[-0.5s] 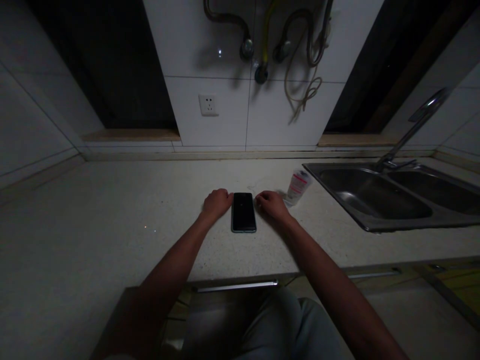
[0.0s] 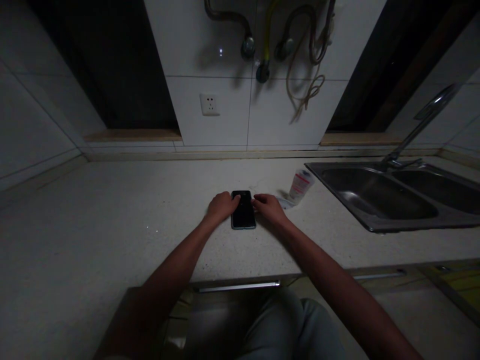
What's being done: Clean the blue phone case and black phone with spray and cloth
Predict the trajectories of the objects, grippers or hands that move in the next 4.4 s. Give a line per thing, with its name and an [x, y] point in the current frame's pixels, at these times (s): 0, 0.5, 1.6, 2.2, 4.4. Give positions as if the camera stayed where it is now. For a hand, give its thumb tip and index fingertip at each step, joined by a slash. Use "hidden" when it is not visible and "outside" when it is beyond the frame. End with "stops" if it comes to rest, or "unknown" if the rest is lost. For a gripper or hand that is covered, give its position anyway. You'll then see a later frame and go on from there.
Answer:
black phone: [243, 209] [240, 203] [240, 201] [240, 203] [235, 198]
blue phone case: [243, 212] [240, 206] [241, 204] [240, 206] [236, 202]
left hand: [239, 196]/[232, 203] [245, 193]/[242, 192] [230, 185]/[246, 189] [233, 183]/[246, 191] [226, 185]/[236, 189]
right hand: [251, 200]/[250, 200] [251, 196]/[251, 194] [258, 189]/[257, 188] [255, 190]/[254, 191] [245, 198]/[245, 208]

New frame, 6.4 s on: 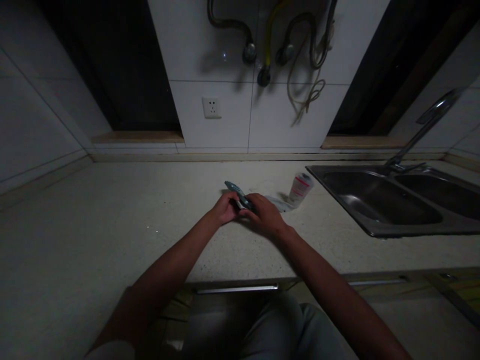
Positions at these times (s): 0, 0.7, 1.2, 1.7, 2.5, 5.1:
black phone: [239, 196] [239, 200] [235, 202] [228, 190] [223, 195] [219, 204]
blue phone case: [240, 194] [242, 195] [263, 190] [260, 197] [250, 205] [262, 214]
clear bottle with pink label: [299, 189] [299, 189] [299, 189] [299, 189] [299, 189] [269, 192]
left hand: [238, 201]/[241, 195] [236, 202]/[243, 195] [240, 197]/[243, 199] [234, 198]/[222, 189] [230, 203]/[216, 195] [262, 203]/[254, 194]
right hand: [241, 211]/[241, 201] [245, 206]/[246, 205] [278, 184]/[272, 189] [273, 194]/[278, 182] [259, 210]/[261, 215] [275, 187]/[273, 188]

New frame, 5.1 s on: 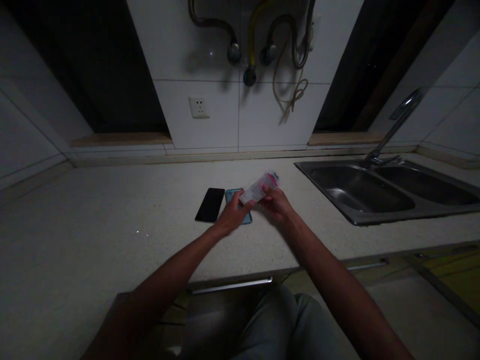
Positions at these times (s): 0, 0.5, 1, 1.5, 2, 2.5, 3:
clear bottle with pink label: [259, 189] [259, 190] [259, 190] [283, 185] [292, 186] [293, 186] [281, 184]
small white cloth: [265, 200] [265, 200] [265, 200] [265, 200] [272, 202] [264, 203] [255, 201]
left hand: [253, 200]/[245, 192] [255, 200]/[250, 200] [249, 197]/[250, 196] [246, 197]/[249, 193] [271, 208]/[270, 208] [257, 189]/[254, 194] [242, 189]/[247, 192]
right hand: [265, 184]/[263, 185] [264, 183]/[260, 188] [270, 180]/[268, 181] [295, 177]/[291, 179] [304, 179]/[297, 180] [305, 179]/[300, 179] [286, 175]/[285, 176]

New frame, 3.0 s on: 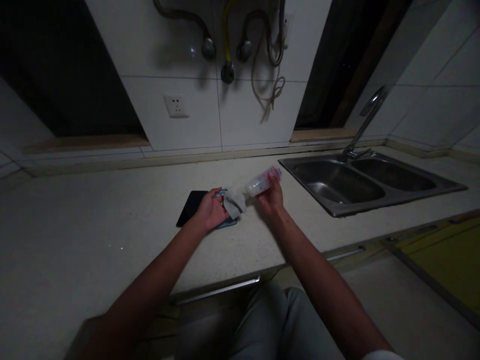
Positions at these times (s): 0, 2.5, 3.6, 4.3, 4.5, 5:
small white cloth: [234, 203] hidden [229, 219] [230, 210] stops
right hand: [267, 174]/[266, 175] [266, 174]/[264, 178] [248, 184]/[251, 184] [265, 178]/[276, 175] [257, 186]/[258, 181] [232, 195]/[234, 201]

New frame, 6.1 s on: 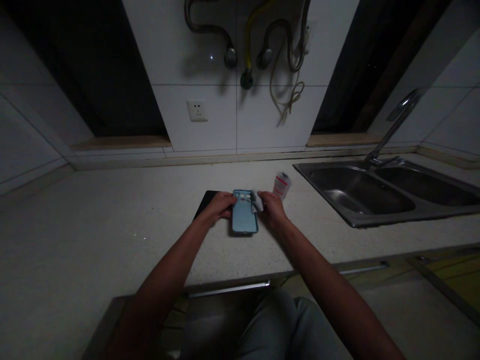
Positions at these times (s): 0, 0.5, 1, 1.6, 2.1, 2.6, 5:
blue phone case: [244, 212] [240, 208] [244, 215] [248, 222] [236, 208] [237, 214] [243, 217]
small white cloth: [257, 202] [256, 201] [251, 200] [244, 199] [236, 222] [240, 206] [258, 199]
left hand: [238, 203]/[237, 197] [232, 191]/[242, 193] [237, 191]/[252, 198] [237, 192]/[254, 197] [224, 189]/[242, 192] [232, 189]/[245, 196] [236, 191]/[253, 199]

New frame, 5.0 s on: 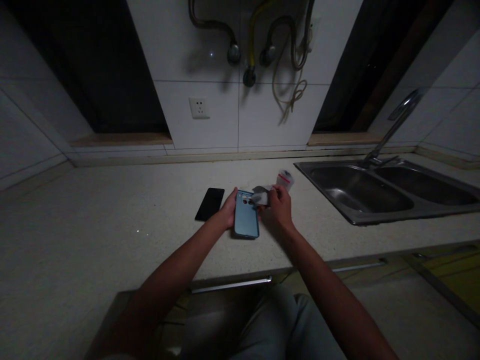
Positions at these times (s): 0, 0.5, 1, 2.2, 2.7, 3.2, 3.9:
small white cloth: [260, 196] [252, 196] [245, 200] [248, 210] [258, 202] [264, 194] [245, 191]
right hand: [271, 190]/[264, 188] [253, 206]/[246, 201] [251, 209]/[245, 205] [251, 209]/[245, 208] [264, 195]/[260, 191] [269, 190]/[266, 187] [248, 206]/[241, 199]

